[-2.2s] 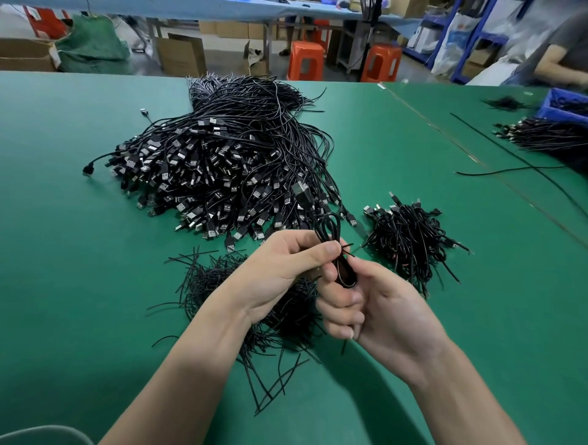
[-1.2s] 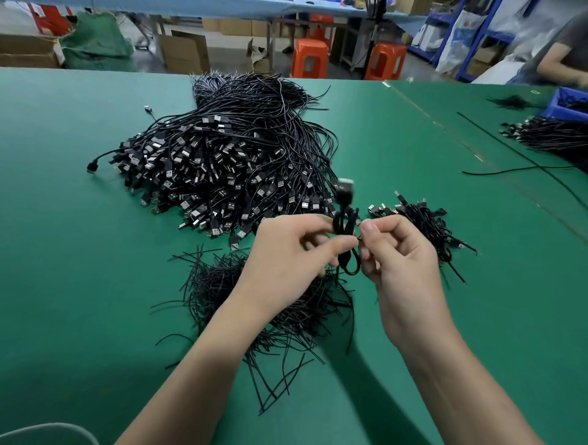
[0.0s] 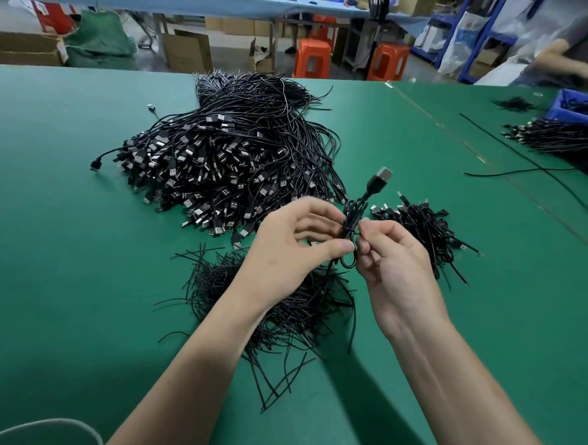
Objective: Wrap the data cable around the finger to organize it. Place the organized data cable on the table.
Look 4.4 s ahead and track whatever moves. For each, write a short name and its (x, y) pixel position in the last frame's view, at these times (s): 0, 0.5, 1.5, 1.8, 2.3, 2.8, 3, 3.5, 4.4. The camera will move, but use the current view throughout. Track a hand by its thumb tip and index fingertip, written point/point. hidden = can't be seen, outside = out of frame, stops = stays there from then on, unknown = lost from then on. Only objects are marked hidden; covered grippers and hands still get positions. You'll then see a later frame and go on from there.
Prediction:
black USB data cable: (352, 228) (354, 230) (356, 238) (351, 240) (353, 236) (434, 187) (421, 217) hidden hidden
black USB data cable: hidden hidden hidden hidden hidden hidden hidden (304, 220) (331, 235)
left hand: (349, 247)/(345, 219) (338, 226)/(353, 224) (342, 221)/(352, 233) (351, 242)/(340, 222) (351, 248)/(348, 223) (296, 224)/(302, 221) (287, 217)/(282, 213) (306, 223)/(301, 217) (312, 217)/(324, 222)
right hand: (358, 221)/(363, 228) (356, 234)/(361, 230) (355, 233)/(363, 233) (358, 224)/(365, 233) (364, 224)/(360, 234) (423, 193)/(437, 192) (431, 215)/(440, 202) (355, 194)/(347, 216) (321, 217)/(330, 251)

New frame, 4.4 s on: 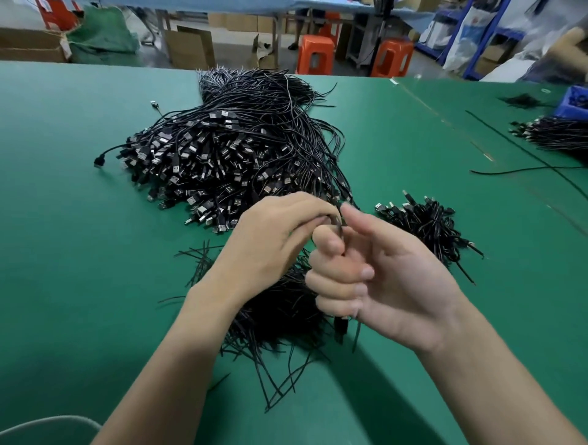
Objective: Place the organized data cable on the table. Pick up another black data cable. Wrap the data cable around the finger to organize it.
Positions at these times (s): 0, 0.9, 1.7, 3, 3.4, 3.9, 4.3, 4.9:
black USB data cable: (338, 234) (351, 246) (358, 245) (345, 246) (334, 252) (330, 251) (339, 247) (337, 274)
left hand: (318, 215)/(330, 221) (333, 197)/(327, 202) (331, 195)/(342, 201) (336, 230)/(355, 221) (335, 230)/(324, 238) (333, 216)/(323, 226) (338, 228)/(332, 233) (330, 265)/(302, 289)
right hand: (328, 215)/(339, 251) (354, 200)/(325, 263) (352, 217)/(320, 245) (340, 252)/(313, 269) (333, 248)/(332, 256) (317, 256)/(308, 250) (329, 251)/(340, 276) (383, 270)/(356, 270)

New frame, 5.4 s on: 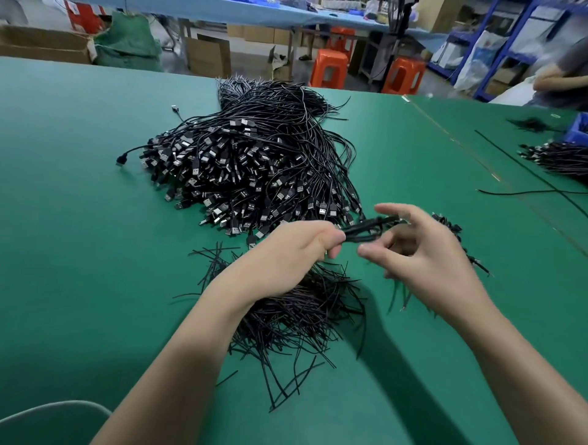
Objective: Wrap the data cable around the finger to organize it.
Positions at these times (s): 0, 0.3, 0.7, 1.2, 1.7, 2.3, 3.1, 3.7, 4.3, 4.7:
black USB data cable: (358, 232) (371, 231) (371, 249) (349, 235) (352, 244) (350, 242) (361, 252) (340, 235) (359, 233) (366, 234)
black twist tie: hidden hidden hidden hidden hidden hidden hidden (333, 248) (353, 242) (371, 242)
left hand: (338, 231)/(330, 260) (357, 232)/(363, 264) (355, 248)/(358, 288) (352, 233)/(355, 262) (351, 236)/(364, 240) (357, 236)/(366, 238) (287, 274)/(285, 284) (332, 252)/(340, 253) (350, 245)/(352, 234) (353, 241)/(362, 238)
right hand: (359, 250)/(371, 211) (367, 234)/(340, 237) (381, 232)/(347, 244) (347, 241)/(342, 274) (350, 241)/(347, 279) (354, 248)/(348, 279) (364, 262)/(361, 291) (344, 249)/(345, 282) (359, 239)/(351, 272) (363, 241)/(357, 271)

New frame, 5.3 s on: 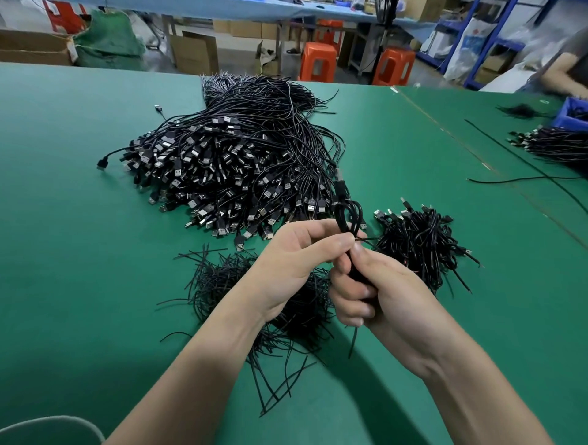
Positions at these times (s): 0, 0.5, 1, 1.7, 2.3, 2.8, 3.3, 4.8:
black USB data cable: (350, 234) (340, 234) (344, 242) (356, 234) (364, 230) (353, 225) (350, 240) (356, 229)
black twist tie: (361, 239) (355, 237) (347, 233) (361, 226) (361, 228) (361, 229) hidden (360, 236)
left hand: (347, 236)/(346, 250) (341, 231)/(355, 234) (351, 240)/(361, 250) (330, 205)/(353, 216) (345, 235)/(358, 221) (358, 238)/(346, 194) (338, 228)/(356, 230) (354, 241)/(350, 200)
right hand: (346, 243)/(342, 272) (353, 242)/(351, 242) (351, 224)/(357, 233) (370, 206)/(365, 223) (369, 214)/(367, 224) (372, 205)/(366, 220) (366, 216)/(361, 228) (364, 219)/(363, 228)

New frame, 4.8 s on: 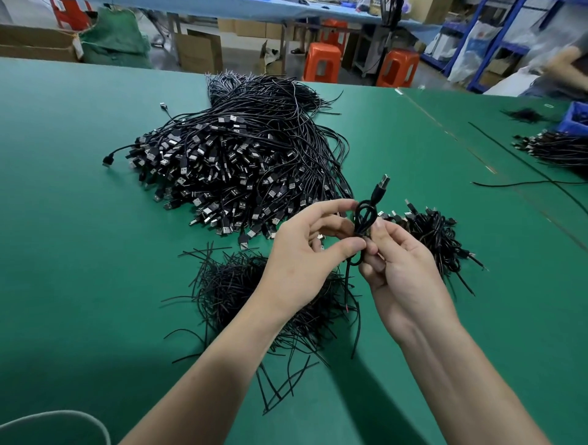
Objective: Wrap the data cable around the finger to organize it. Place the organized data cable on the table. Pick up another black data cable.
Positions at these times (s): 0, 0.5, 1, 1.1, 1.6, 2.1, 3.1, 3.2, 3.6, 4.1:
black USB data cable: (362, 229) (357, 231) (421, 197) (425, 202) hidden hidden hidden hidden hidden hidden
black USB data cable: hidden hidden hidden hidden hidden (319, 231) (376, 227) (369, 236) (365, 268) (403, 209)
left hand: (361, 241)/(357, 200) (355, 238)/(349, 218) (275, 217)/(279, 214) (265, 222)/(259, 220) (276, 228)/(276, 229) (315, 236)/(315, 242) (342, 225)/(351, 239) (344, 228)/(352, 242) (341, 228)/(341, 230) (372, 234)/(368, 246)
right hand: (370, 220)/(370, 228) (379, 231)/(354, 242) (416, 199)/(429, 217) (421, 203)/(446, 224) (383, 227)/(398, 217) (338, 230)/(336, 207) (468, 173)/(488, 164) (454, 177)/(466, 156) (350, 233)/(346, 293) (456, 140)/(408, 136)

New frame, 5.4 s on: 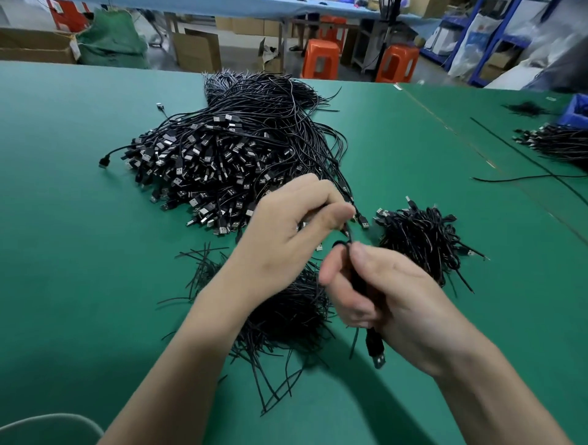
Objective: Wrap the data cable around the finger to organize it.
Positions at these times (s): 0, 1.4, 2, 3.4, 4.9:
black USB data cable: (355, 271) (348, 265) (341, 261) (361, 233) (369, 255)
left hand: (344, 199)/(337, 222) (342, 228)/(333, 237) (349, 219)/(343, 231) (367, 215)/(389, 216) (365, 264)/(366, 265)
right hand: (350, 238)/(319, 277) (335, 241)/(322, 260) (355, 239)/(331, 254) (355, 234)/(353, 275) (368, 236)/(342, 253)

